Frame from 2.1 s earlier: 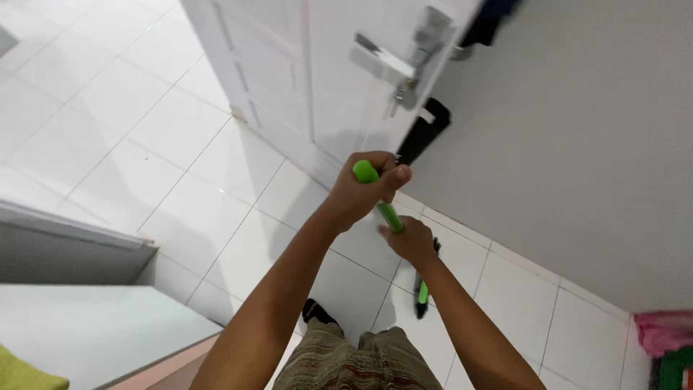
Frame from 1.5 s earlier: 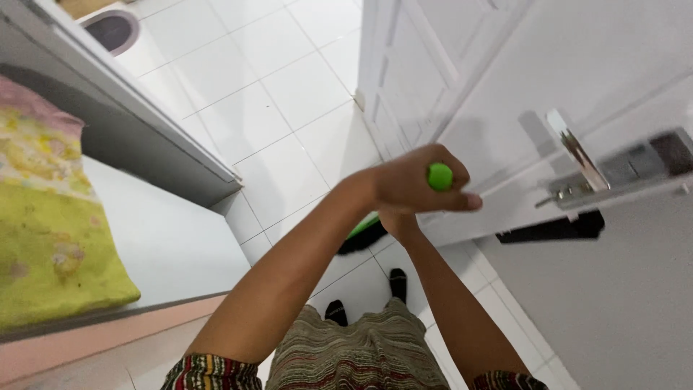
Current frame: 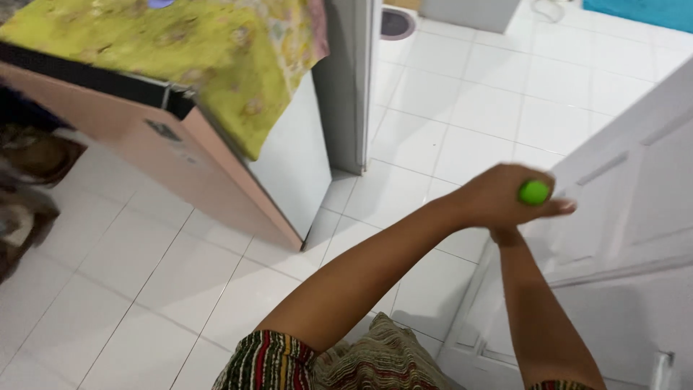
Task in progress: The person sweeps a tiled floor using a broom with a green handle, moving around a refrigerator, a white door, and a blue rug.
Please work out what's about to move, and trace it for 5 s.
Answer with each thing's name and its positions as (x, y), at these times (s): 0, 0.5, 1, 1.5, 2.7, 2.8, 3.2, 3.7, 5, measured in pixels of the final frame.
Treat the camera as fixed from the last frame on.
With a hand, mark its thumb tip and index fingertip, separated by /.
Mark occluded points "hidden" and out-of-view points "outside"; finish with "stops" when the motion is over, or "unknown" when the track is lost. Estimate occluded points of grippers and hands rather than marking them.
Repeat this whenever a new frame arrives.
green-handled broom with black bristles: (518, 210) (420, 205) (434, 200) (402, 114) (452, 13) (457, 12) (503, 27) outside outside
left hand: (574, 211)/(527, 212) (567, 105)/(518, 124) (471, 174)/(439, 185) outside/(427, 29) outside outside outside outside outside
right hand: (509, 185)/(503, 184) (393, 210)/(399, 220) (409, 197)/(411, 183) (390, 146)/(387, 139) (422, 56)/(421, 55) (422, 54)/(421, 49) (471, 64)/(476, 57) outside outside

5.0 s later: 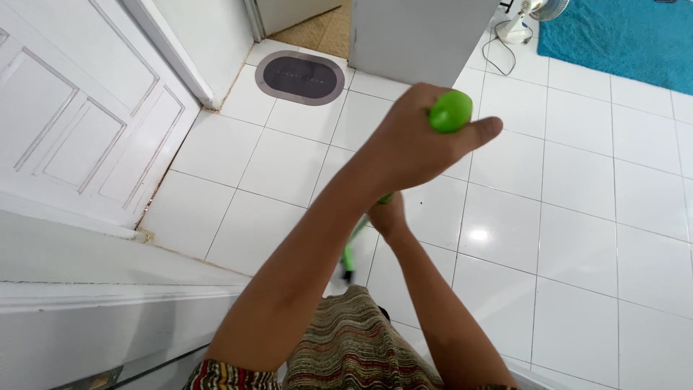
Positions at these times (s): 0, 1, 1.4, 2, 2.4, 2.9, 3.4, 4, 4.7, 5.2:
green-handled broom with black bristles: (386, 199) (426, 207) (410, 221) (426, 211) (409, 209) (440, 208) (377, 165) (316, 128) (156, 107) (193, 58)
left hand: (491, 133)/(437, 150) (548, 162)/(493, 178) (532, 195)/(486, 199) (461, 172)/(428, 190) (527, 152)/(479, 170) (491, 184)/(460, 197) (443, 68)/(407, 101) (334, 43)/(315, 68) outside/(76, 12) outside
right hand: (360, 193)/(364, 188) (398, 196)/(403, 195) (399, 201)/(396, 203) (408, 206)/(421, 219) (371, 198)/(377, 191) (415, 198)/(419, 180) (351, 175)/(348, 161) (304, 152)/(304, 138) (168, 147)/(186, 150) (198, 96)/(198, 90)

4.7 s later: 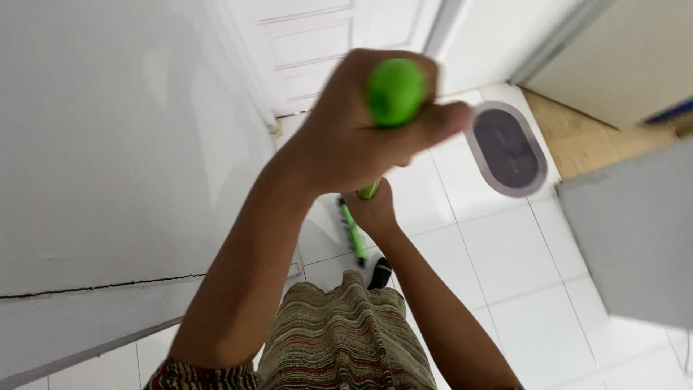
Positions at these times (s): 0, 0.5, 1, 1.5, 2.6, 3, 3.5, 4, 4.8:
green-handled broom with black bristles: (368, 192) (447, 147) (409, 59) (374, 15) outside (588, 25) (645, 88) outside outside
left hand: (454, 127)/(406, 142) (553, 86)/(503, 96) outside outside outside outside outside outside outside
right hand: (343, 182)/(351, 194) (412, 149)/(418, 141) (385, 95)/(399, 110) (348, 43)/(358, 45) (500, 17)/(505, 18) (539, 50)/(550, 49) (603, 123)/(606, 132) (640, 0)/(651, 3) (687, 65)/(677, 79)

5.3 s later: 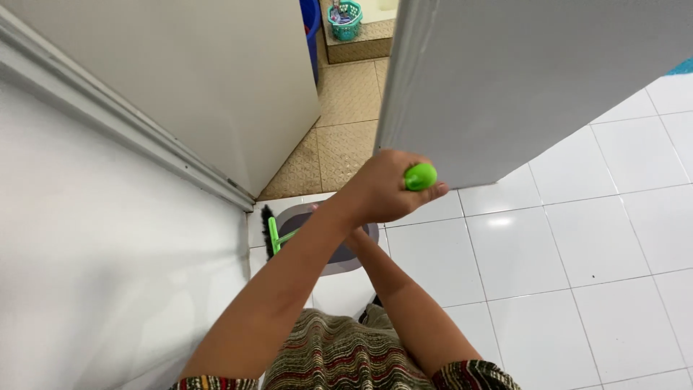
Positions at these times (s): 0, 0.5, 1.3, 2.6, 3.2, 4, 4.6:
green-handled broom with black bristles: (341, 212) (475, 194) (529, 154) outside outside outside outside
left hand: (454, 192)/(428, 194) (542, 161)/(499, 165) outside/(682, 105) outside outside outside outside
right hand: (315, 220)/(317, 212) (447, 182)/(455, 171) (498, 154)/(492, 155) outside outside outside outside

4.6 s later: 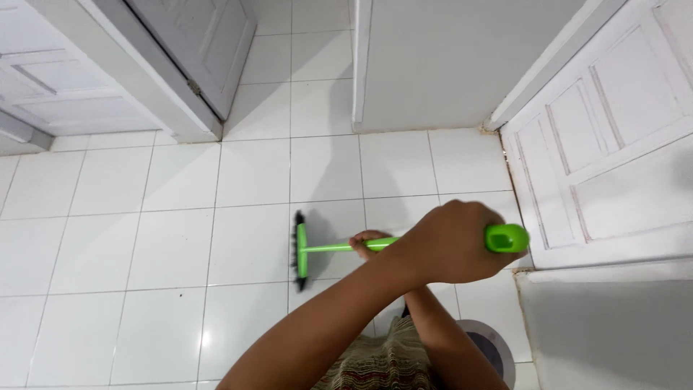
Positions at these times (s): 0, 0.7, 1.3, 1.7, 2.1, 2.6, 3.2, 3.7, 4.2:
green-handled broom with black bristles: (379, 245) (474, 178) (409, 162) (450, 84) (393, 105) (279, 134) outside (260, 25) (194, 51)
left hand: (523, 255)/(491, 259) (525, 140)/(494, 158) (520, 124)/(502, 130) (529, 10)/(495, 41) (404, 52)/(386, 73) (339, 69)/(329, 79) outside outside outside
right hand: (351, 240)/(352, 241) (448, 194)/(447, 190) (371, 176)/(375, 187) (423, 116)/(430, 114) (383, 127)/(379, 124) (267, 167)/(275, 166) (273, 25)/(266, 27) (259, 67)/(255, 66) (191, 92)/(201, 97)

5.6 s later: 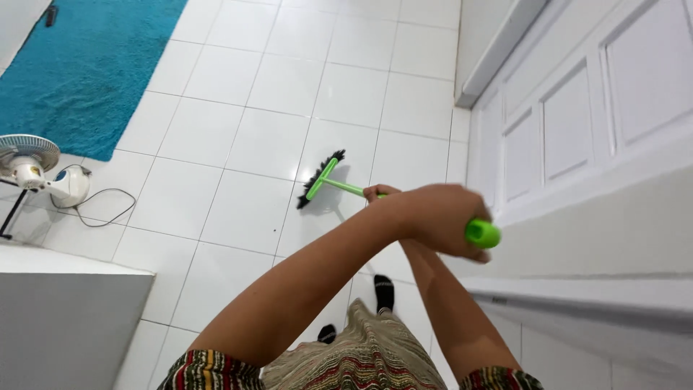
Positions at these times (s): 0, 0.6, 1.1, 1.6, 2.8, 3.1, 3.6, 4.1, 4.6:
green-handled broom with black bristles: (384, 198) (428, 148) (349, 208) outside outside outside (135, 301) outside outside
left hand: (480, 262)/(468, 243) (492, 83)/(453, 109) (425, 221)/(386, 231) outside outside outside (42, 329)/(54, 354) outside outside
right hand: (368, 186)/(364, 196) (394, 148)/(399, 147) (340, 198)/(334, 201) outside outside outside/(147, 386) (149, 290)/(150, 279) outside outside

